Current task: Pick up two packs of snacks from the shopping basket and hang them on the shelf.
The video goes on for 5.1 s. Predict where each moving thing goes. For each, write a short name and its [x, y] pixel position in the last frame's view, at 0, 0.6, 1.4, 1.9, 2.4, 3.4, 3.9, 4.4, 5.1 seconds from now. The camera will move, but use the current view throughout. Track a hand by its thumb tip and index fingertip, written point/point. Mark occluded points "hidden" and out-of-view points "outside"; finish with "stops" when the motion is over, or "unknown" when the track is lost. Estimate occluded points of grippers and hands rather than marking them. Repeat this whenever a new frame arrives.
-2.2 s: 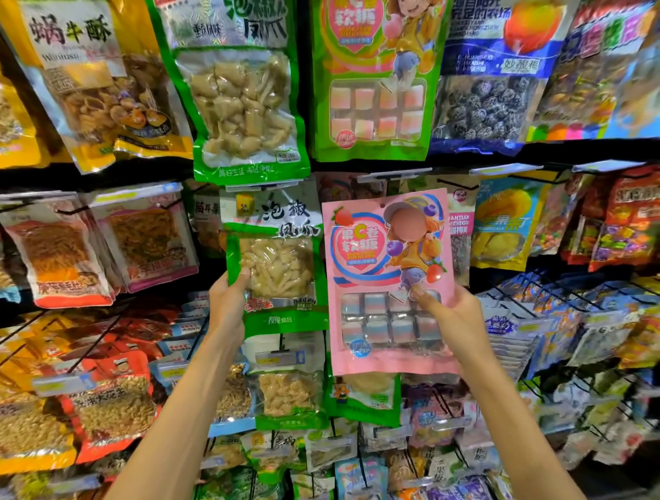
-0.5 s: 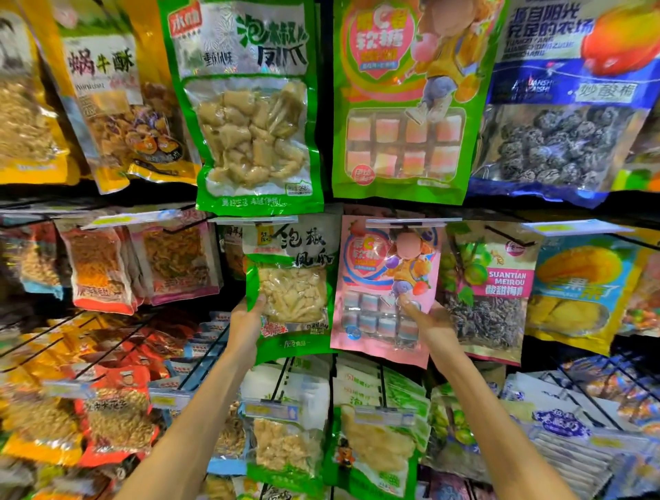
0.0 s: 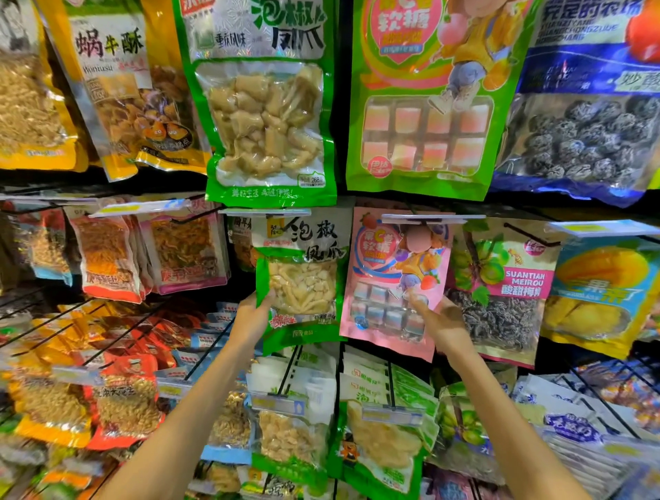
green pickled chicken feet pack: [302, 278] [292, 267] stops
pink soft candy pack: [395, 281] [381, 273] stops
left hand: [274, 286]/[269, 285] [241, 325]/[237, 304] outside outside outside outside outside outside outside
right hand: [409, 295]/[410, 294] [409, 337]/[422, 321] [68, 458]/[111, 408] outside outside/[23, 470] outside outside outside outside

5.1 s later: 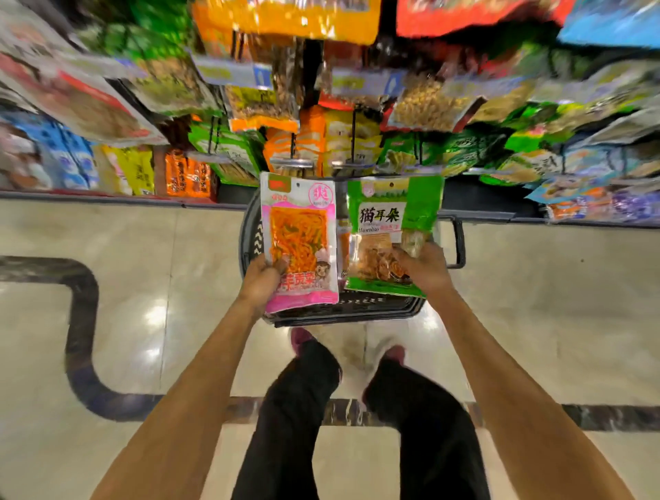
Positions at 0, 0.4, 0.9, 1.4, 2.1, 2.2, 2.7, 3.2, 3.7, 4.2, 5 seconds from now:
pink and white konjac snack pack: [299, 242] [322, 226] hidden hidden hidden hidden hidden hidden hidden hidden hidden
green cat-ear crisps pack: [392, 235] [521, 230] hidden hidden hidden hidden hidden hidden hidden hidden hidden
left hand: [290, 253]/[294, 254] [296, 251]/[303, 241] unknown
right hand: [395, 249]/[401, 235] [537, 270]/[555, 240] unknown

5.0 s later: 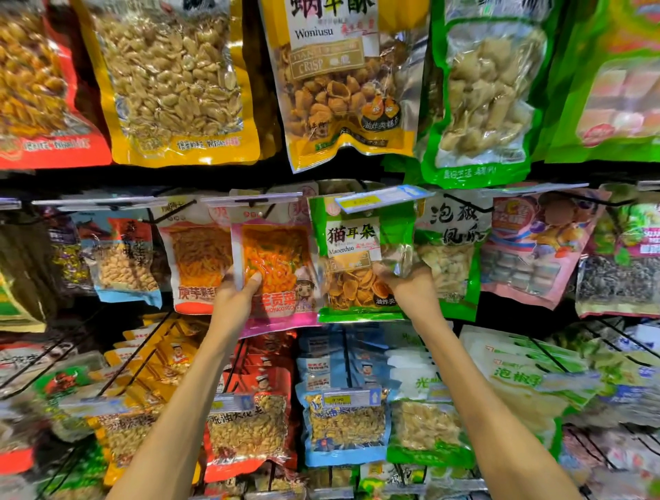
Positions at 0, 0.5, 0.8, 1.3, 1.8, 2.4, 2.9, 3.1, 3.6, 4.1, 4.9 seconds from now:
pink and white konjac snack pack: [274, 263] [280, 260] [277, 257] [284, 251] stops
left hand: [261, 266]/[255, 261] [269, 264]/[251, 259] [269, 272]/[253, 267] [244, 308]/[241, 285] [144, 365]/[139, 333] outside outside outside outside outside outside
right hand: [374, 264]/[379, 263] [370, 263]/[387, 260] [372, 274]/[384, 275] [390, 307]/[404, 296] [304, 365]/[327, 329] outside/[193, 484] outside outside outside outside outside

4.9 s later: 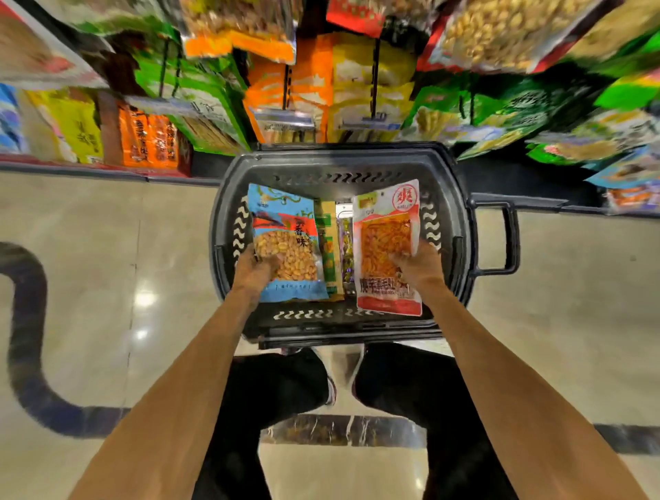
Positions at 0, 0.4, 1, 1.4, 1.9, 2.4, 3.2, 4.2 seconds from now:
blue garlic peanut pack: [286, 244] [237, 205] hidden hidden hidden hidden hidden hidden
red and white konjac snack pack: [387, 247] [507, 170] hidden hidden hidden hidden hidden hidden
left hand: [283, 255]/[274, 244] [217, 245]/[204, 212] unknown
right hand: [389, 251]/[398, 242] [522, 181]/[515, 161] unknown

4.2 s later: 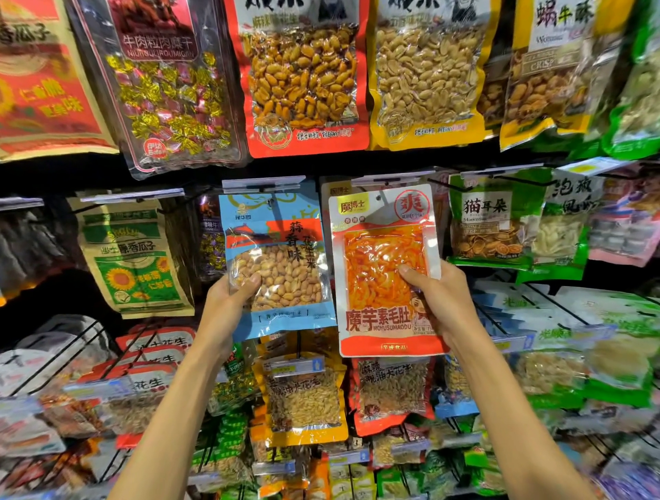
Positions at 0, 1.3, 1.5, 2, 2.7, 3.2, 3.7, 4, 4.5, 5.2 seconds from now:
blue garlic peanut pack: [277, 263] [279, 245] stops
red and white konjac snack pack: [388, 270] [369, 241] stops
left hand: [259, 274]/[262, 266] [265, 276]/[261, 270] [251, 298]/[239, 285] [220, 380]/[209, 349] outside outside outside outside outside outside
right hand: [402, 263]/[402, 257] [375, 274]/[378, 274] [383, 289]/[394, 270] [358, 370]/[371, 334] outside outside outside outside outside outside

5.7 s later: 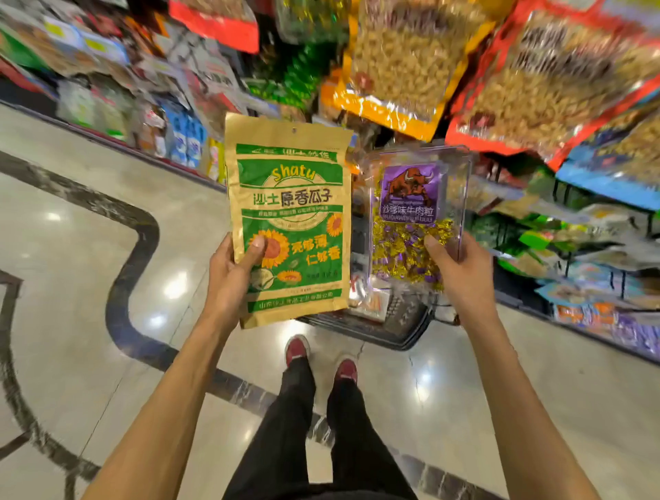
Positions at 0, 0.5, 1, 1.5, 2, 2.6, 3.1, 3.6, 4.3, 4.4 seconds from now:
tan and green sunflower seed bag: [290, 220] outside outside hidden hidden outside outside outside outside outside
clear purple-label beef cube box: [416, 219] [393, 205] [172, 124] hidden hidden hidden hidden outside outside outside
left hand: [258, 240]/[261, 234] outside/[44, 233] outside outside outside outside outside outside outside outside

